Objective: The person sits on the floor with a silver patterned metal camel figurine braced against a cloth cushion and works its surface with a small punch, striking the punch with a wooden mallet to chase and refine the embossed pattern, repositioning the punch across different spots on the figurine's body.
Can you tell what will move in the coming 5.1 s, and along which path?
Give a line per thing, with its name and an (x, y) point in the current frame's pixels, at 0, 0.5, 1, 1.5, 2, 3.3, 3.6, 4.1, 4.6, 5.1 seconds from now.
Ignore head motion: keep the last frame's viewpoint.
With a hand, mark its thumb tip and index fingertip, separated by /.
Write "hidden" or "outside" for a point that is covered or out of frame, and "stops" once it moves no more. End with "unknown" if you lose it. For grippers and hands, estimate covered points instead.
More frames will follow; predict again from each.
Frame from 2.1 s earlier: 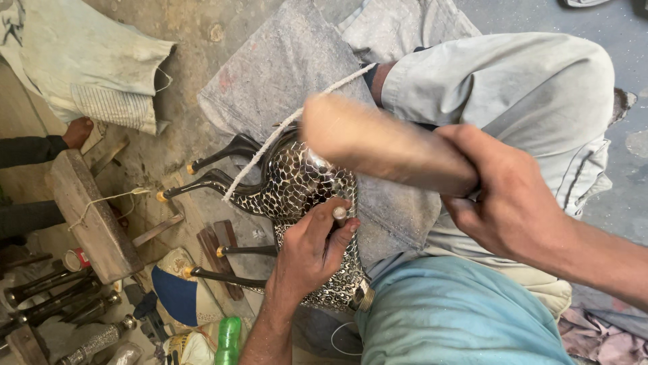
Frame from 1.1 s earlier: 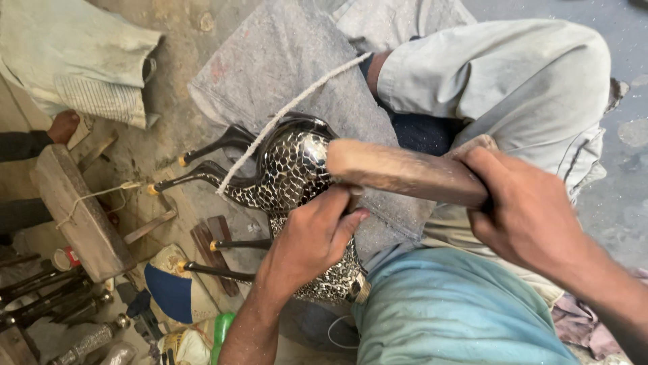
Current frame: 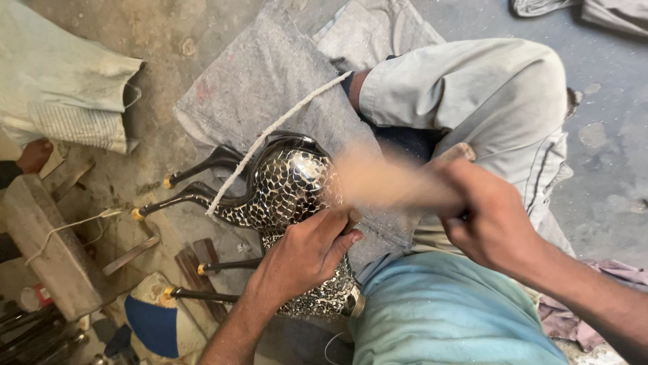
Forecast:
flat wooden mallet: (415, 189) (429, 201) (427, 211) (471, 202) (470, 207) (461, 216) (487, 170) (485, 201) (470, 224) (474, 244)
small metal punch: (350, 219) (353, 222) (357, 225) (375, 223) (348, 228) hidden (357, 238) (361, 239) (364, 241) (388, 245)
left hand: (359, 238)/(356, 213) (365, 239)/(363, 214) (363, 242)/(360, 220) (371, 242)/(376, 219) (362, 248)/(354, 221) (359, 255)/(356, 231) (360, 258)/(357, 227) (361, 260)/(362, 227) (366, 261)/(368, 228) (373, 255)/(379, 242)
right hand: (446, 209)/(437, 171) (458, 223)/(456, 190) (470, 236)/(471, 200) (466, 253)/(477, 220) (481, 242)/(484, 203) (484, 222)/(477, 178) (468, 219)/(466, 178) (497, 229)/(479, 186) (498, 246)/(473, 198) (494, 270)/(491, 230)

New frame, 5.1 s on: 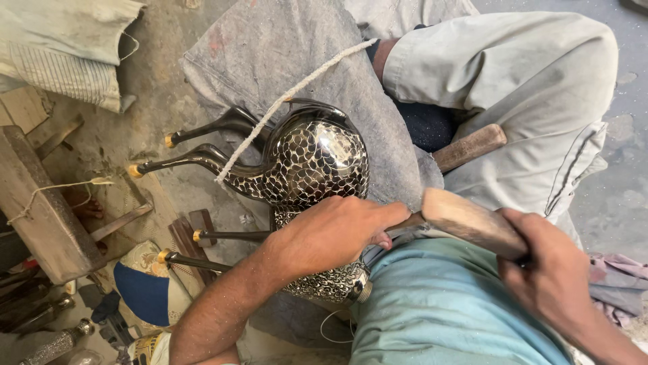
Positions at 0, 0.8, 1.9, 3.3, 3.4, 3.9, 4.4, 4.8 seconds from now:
flat wooden mallet: (484, 228) (470, 147) (392, 259) (405, 305) (390, 261) (410, 284) (398, 229) (428, 123)
small metal punch: (403, 223) (319, 273) hidden (344, 260) (344, 260) (345, 260) (329, 272) (332, 254)
left hand: (387, 233)/(394, 220) (341, 258)/(319, 262) (365, 243)/(343, 245) (361, 238)/(345, 249) (372, 239)/(359, 237) (368, 239)/(346, 249) (350, 252)/(331, 258) (354, 235)/(337, 239)
right hand: (502, 255)/(504, 215) (519, 167)/(499, 121) (415, 255)/(336, 226) (431, 240)/(361, 225) (437, 227)/(372, 212) (450, 232)/(377, 213) (451, 200)/(381, 175) (491, 105)/(438, 84)

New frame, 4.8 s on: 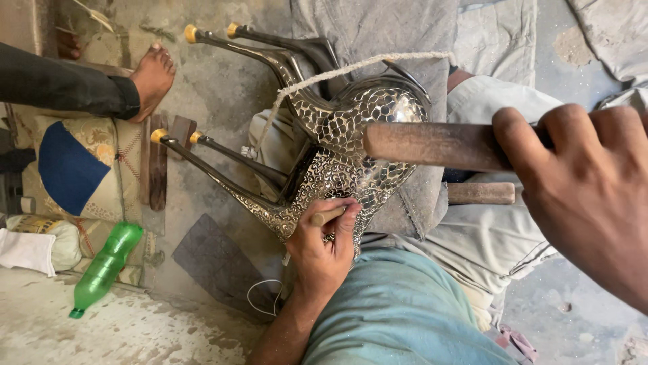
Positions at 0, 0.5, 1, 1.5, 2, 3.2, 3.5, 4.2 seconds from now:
flat wooden mallet: (481, 147) (429, 222) (428, 212) (431, 217) (441, 218) (460, 228) (481, 174) (428, 204)
small metal punch: (328, 215) hidden hidden hidden hidden hidden (338, 197) hidden
left hand: (356, 209)/(341, 204) (348, 221)/(343, 211) (350, 225)/(348, 216) (352, 226)/(351, 219) (341, 228)/(346, 220) (350, 226)/(347, 209) (359, 210)/(346, 195) (345, 223)/(342, 207)
right hand: (540, 159)/(512, 119) (491, 225)/(443, 151) (488, 220)/(456, 147) (499, 221)/(461, 154) (502, 230)/(472, 170) (512, 233)/(491, 173) (539, 185)/(512, 145) (484, 207)/(453, 151)

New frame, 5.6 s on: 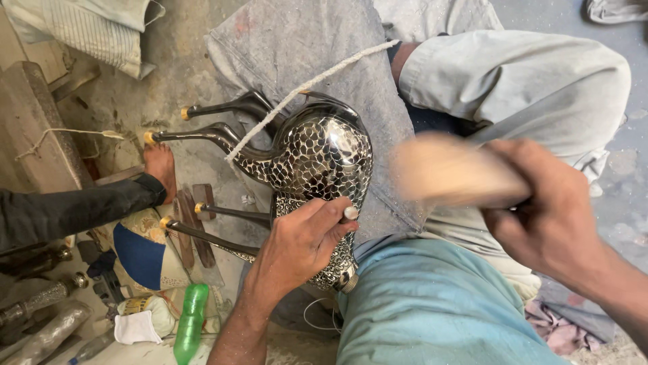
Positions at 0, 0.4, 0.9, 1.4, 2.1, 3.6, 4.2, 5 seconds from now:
flat wooden mallet: (476, 176) (459, 186) (511, 174) (535, 168) (486, 192) (540, 94) (505, 123) (475, 168)
small metal punch: (348, 214) (347, 216) (351, 216) (356, 214) (354, 210) (352, 207) (355, 206) (358, 204)
left hand: (351, 227)/(349, 203) (350, 229)/(349, 204) (350, 231)/(351, 205) (350, 230)/(358, 201) (353, 228)/(364, 197) (354, 221)/(351, 195) (355, 221)/(354, 191) (357, 221)/(358, 190)
right hand: (496, 198)/(481, 154) (476, 201)/(469, 160) (489, 206)/(484, 164) (478, 209)/(482, 177) (497, 208)/(489, 164) (479, 190)/(468, 158) (485, 180)/(481, 137) (500, 192)/(489, 154)

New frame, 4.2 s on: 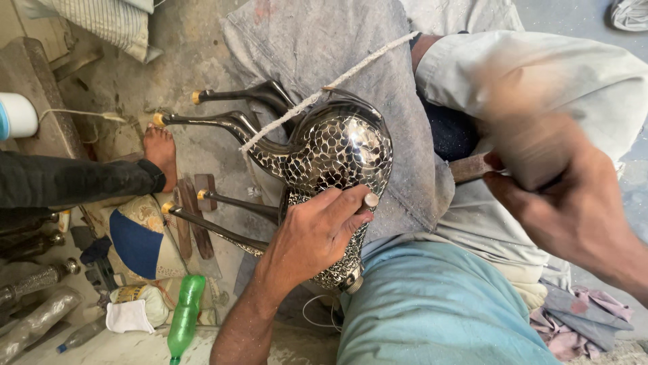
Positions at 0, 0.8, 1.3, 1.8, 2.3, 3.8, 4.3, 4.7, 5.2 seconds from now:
flat wooden mallet: (526, 127) (490, 171) (602, 121) (480, 168) (396, 244) (418, 257) (417, 221) (403, 250) (454, 142)
small metal punch: (368, 203) (370, 201) (373, 209) (313, 235) hidden (338, 234) (339, 238) (339, 243) (341, 249)
left hand: (366, 218)/(368, 188) (368, 218)/(372, 187) (372, 225)/(373, 196) (338, 226)/(319, 225) (350, 226)/(332, 225) (350, 224)/(341, 216) (349, 237)/(338, 226) (351, 221)/(337, 217) (358, 227)/(340, 235)
right hand: (501, 183)/(500, 139) (515, 196)/(507, 157) (501, 192)/(504, 163) (528, 182)/(497, 133) (459, 231)/(413, 183) (482, 224)/(427, 181) (479, 210)/(435, 172) (424, 224)/(394, 179) (486, 126)/(465, 104)

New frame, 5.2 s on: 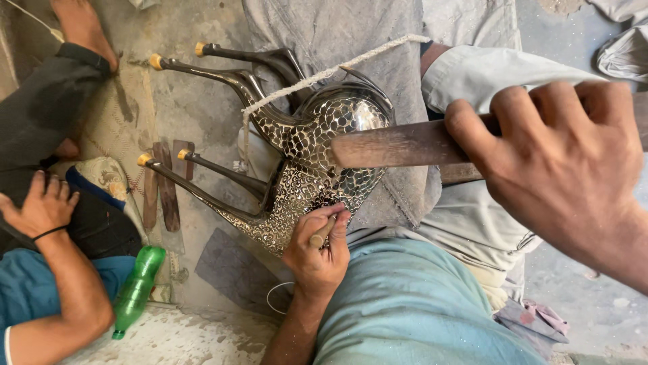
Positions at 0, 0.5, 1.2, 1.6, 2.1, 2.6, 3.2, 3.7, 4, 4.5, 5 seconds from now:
flat wooden mallet: (456, 140) (413, 230) (428, 193) (432, 199) (442, 198) (442, 228) (416, 206) (534, 169) (568, 189) (542, 203) (541, 173)
small metal punch: (324, 231) (317, 230) hidden hidden hidden (330, 230) (269, 229) (220, 228) (253, 225) (283, 194) (305, 151)
patterned metal camel figurine: (324, 170) (324, 170) (324, 170) (324, 170) (324, 170) (324, 170) (324, 170) (329, 178) (334, 176) (358, 144) (350, 152)
left hand: (343, 213)/(326, 217) (338, 227)/(328, 225) (347, 237)/(336, 230) (347, 233)/(337, 224) (346, 232)/(338, 218) (349, 221)/(337, 208) (338, 219)/(325, 210) (244, 216)/(219, 219) (269, 203)/(249, 213) (308, 190)/(283, 187) (329, 166)/(316, 149)
right hand: (488, 129)/(473, 105) (440, 192)/(423, 146) (462, 175)/(451, 137) (462, 182)/(448, 142) (461, 191)/(462, 137) (480, 191)/(460, 149) (481, 180)/(447, 129) (509, 204)/(544, 190) (529, 205)/(547, 207) (507, 227)/(527, 214) (504, 198)/(538, 184)

